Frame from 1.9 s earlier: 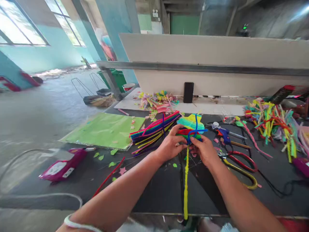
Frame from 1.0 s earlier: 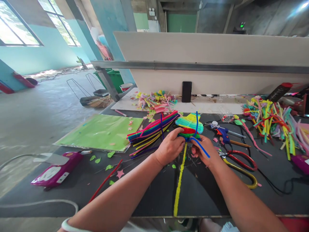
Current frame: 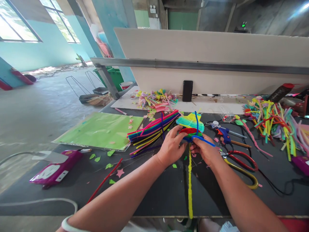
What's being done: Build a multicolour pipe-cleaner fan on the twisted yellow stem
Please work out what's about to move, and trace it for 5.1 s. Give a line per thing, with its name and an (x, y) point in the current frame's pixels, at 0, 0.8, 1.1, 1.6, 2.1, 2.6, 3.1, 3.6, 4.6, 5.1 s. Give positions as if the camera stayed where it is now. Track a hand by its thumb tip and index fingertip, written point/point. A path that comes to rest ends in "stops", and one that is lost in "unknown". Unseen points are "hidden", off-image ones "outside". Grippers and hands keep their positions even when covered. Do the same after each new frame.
multicolour pipe-cleaner fan on twisted yellow stem: (190, 140) (190, 140) (191, 140) (190, 140) (189, 142) (191, 142) (191, 142) (188, 138) (187, 135) (195, 136)
right hand: (192, 138)/(192, 136) (193, 136)/(192, 135) (194, 136)/(193, 134) (193, 136)/(193, 133) (194, 137)/(197, 132) (198, 135)/(200, 136) (201, 135)/(203, 137) (199, 132)/(199, 129) (193, 138)/(190, 137) (203, 132)/(201, 132)

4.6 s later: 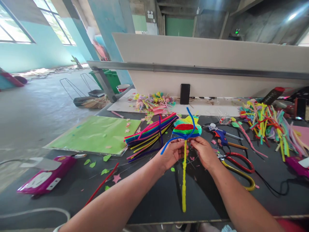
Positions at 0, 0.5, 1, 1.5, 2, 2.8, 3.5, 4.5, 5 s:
multicolour pipe-cleaner fan on twisted yellow stem: (185, 138) (193, 139) (191, 140) (188, 138) stops
left hand: (185, 142)/(185, 143) (183, 146)/(191, 143) (190, 147)/(194, 150) (186, 142)/(188, 144) (185, 142)/(182, 145) (187, 142)/(184, 145) (187, 145)/(186, 146) (186, 142)/(184, 146) (185, 140)/(185, 141)
right hand: (191, 141)/(189, 140) (201, 134)/(199, 135) (199, 139)/(195, 135) (200, 143)/(194, 139) (193, 146)/(190, 143) (191, 145)/(191, 147) (191, 147)/(188, 146) (192, 143)/(191, 144) (192, 143)/(192, 144)

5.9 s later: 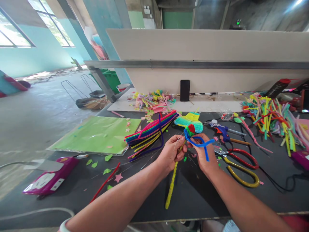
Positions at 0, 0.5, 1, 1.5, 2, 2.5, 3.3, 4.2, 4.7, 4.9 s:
multicolour pipe-cleaner fan on twisted yellow stem: (188, 136) (190, 136) (195, 142) (209, 136) (193, 148) stops
left hand: (184, 137)/(183, 142) (187, 139)/(186, 144) (184, 137)/(187, 136) (200, 202)/(216, 185) (175, 133)/(179, 127) (189, 151)/(189, 151) (187, 150)/(189, 150) (189, 149)/(190, 149) (187, 146)/(189, 145) (189, 146)/(190, 146)
right hand: (192, 139)/(193, 138) (192, 139)/(193, 139) (198, 140)/(196, 141) (212, 133)/(210, 133) (195, 146)/(192, 146) (191, 149)/(190, 150) (195, 150)/(193, 150) (194, 147)/(193, 142) (192, 148)/(191, 148) (192, 148)/(191, 149)

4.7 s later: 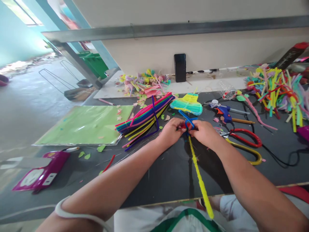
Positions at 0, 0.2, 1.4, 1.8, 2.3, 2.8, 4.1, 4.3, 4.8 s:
multicolour pipe-cleaner fan on twisted yellow stem: (189, 133) (189, 133) (189, 134) (189, 134) (189, 134) (189, 133) (187, 130) (186, 128) (187, 123)
left hand: (185, 130)/(187, 129) (187, 130)/(188, 130) (183, 133)/(185, 136) (185, 135)/(185, 137) (187, 136)/(187, 138) (178, 133)/(187, 134) (182, 127)/(186, 124) (180, 124)/(182, 127) (177, 126)/(182, 123)
right hand: (190, 132)/(189, 131) (190, 132)/(189, 132) (194, 130)/(195, 132) (194, 130)/(195, 132) (193, 129)/(193, 131) (192, 126)/(195, 124) (189, 134)/(186, 135) (190, 132)/(189, 132) (194, 123)/(193, 123)

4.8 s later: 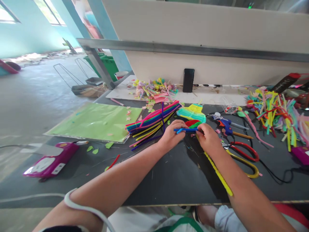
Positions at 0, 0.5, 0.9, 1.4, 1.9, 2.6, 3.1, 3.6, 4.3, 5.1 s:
multicolour pipe-cleaner fan on twisted yellow stem: (193, 131) (197, 124) (196, 124) (193, 124) (189, 124) (190, 125) (193, 129) (199, 125) (193, 125) (196, 125)
left hand: (184, 132)/(189, 130) (184, 123)/(185, 124) (181, 119)/(182, 123) (192, 129)/(190, 129) (189, 129)/(188, 131) (192, 131)/(189, 132) (193, 134)/(190, 134) (190, 129)/(182, 122) (192, 130)/(191, 131) (192, 134)/(195, 132)
right hand: (198, 132)/(197, 131) (204, 126)/(204, 124) (203, 125)/(202, 127) (200, 128)/(200, 129) (195, 131)/(203, 120) (212, 143)/(195, 129) (202, 140)/(196, 134) (199, 130)/(197, 128) (194, 132)/(194, 133) (197, 129)/(199, 133)

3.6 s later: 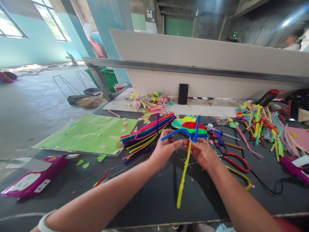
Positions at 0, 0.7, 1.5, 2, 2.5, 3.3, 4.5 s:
left hand: (183, 141)/(176, 134) (184, 141)/(184, 143) (184, 146)/(187, 143) (178, 147)/(185, 141) (185, 139)/(181, 131) (183, 140)/(181, 143) (182, 139)/(182, 139)

